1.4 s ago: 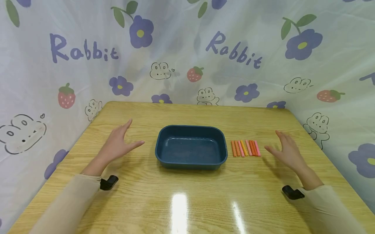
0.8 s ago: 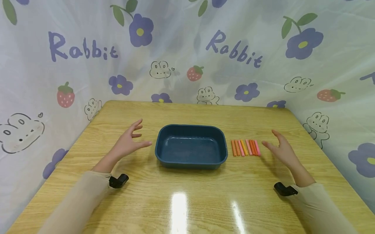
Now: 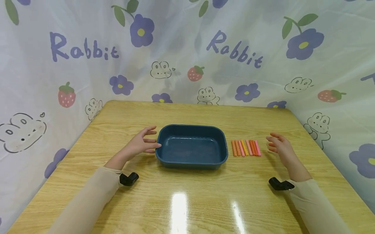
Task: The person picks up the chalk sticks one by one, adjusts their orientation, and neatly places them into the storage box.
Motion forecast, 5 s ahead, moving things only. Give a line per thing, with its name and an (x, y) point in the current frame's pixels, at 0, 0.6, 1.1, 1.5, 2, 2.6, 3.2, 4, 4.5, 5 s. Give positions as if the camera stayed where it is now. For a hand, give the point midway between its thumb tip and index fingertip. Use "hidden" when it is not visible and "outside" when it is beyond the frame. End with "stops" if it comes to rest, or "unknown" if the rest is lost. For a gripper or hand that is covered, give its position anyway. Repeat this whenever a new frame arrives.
pink chalk stick: (258, 148) (258, 148) (258, 148) (257, 147) (258, 145) (252, 138) (242, 135) (227, 130) (215, 129) (201, 130)
right hand: (265, 135) (256, 144) (253, 146) (251, 147) (253, 142) (248, 137) (238, 134) (222, 130) (210, 128) (195, 129)

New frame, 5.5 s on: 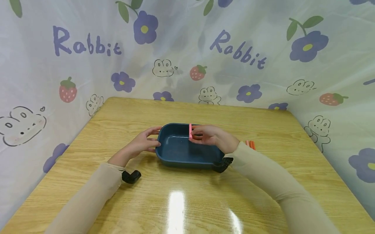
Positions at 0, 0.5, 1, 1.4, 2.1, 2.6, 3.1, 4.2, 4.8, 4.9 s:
pink chalk stick: (190, 132) (178, 134) (172, 135) (171, 140) (167, 144) (173, 144) stops
right hand: (184, 130) (171, 132) (164, 135) (163, 140) (162, 138) (169, 131) (177, 132) (210, 141) (223, 143) (225, 144)

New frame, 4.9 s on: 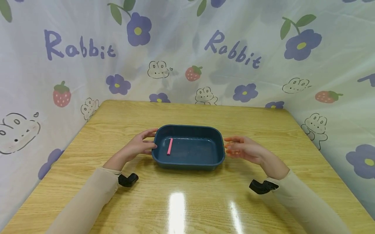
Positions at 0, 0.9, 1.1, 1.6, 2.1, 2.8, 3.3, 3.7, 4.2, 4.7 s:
orange chalk stick: (249, 146) (249, 146) (249, 146) (249, 146) (249, 146) (249, 147) (250, 146) (249, 142) (243, 136) (236, 132)
right hand: (221, 144) (244, 149) (248, 148) (254, 145) (250, 145) (246, 147) (245, 146) (246, 140) (241, 134) (234, 130)

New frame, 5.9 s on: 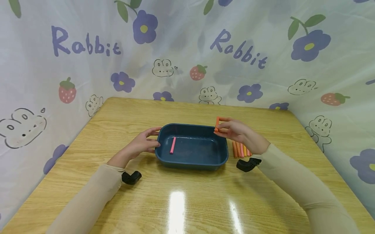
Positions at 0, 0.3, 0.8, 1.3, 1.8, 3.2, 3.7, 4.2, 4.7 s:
orange chalk stick: (217, 125) (210, 126) (197, 129) (187, 133) (180, 140) (176, 146) stops
right hand: (213, 122) (206, 123) (191, 127) (179, 135) (173, 143) (172, 133) (188, 133) (210, 135) (226, 136)

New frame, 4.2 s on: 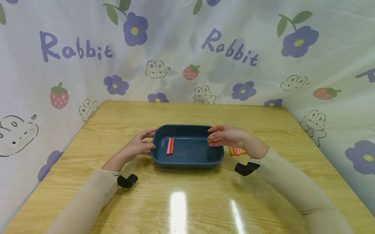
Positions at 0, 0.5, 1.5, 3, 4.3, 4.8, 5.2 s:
orange chalk stick: (241, 144) (241, 144) (241, 144) (244, 146) (235, 132) (227, 128) (219, 125)
right hand: (204, 134) (220, 134) (243, 141) (240, 143) (234, 130) (225, 125) (217, 123)

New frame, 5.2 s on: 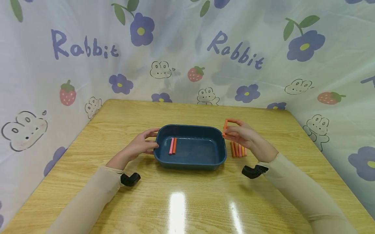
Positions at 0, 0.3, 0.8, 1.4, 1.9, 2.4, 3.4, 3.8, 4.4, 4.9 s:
orange chalk stick: (225, 127) (218, 127) (205, 126) (192, 131) (183, 135) (178, 142) (177, 147) stops
right hand: (221, 125) (215, 124) (201, 123) (187, 128) (177, 133) (171, 144) (172, 140) (175, 133) (194, 131) (217, 130)

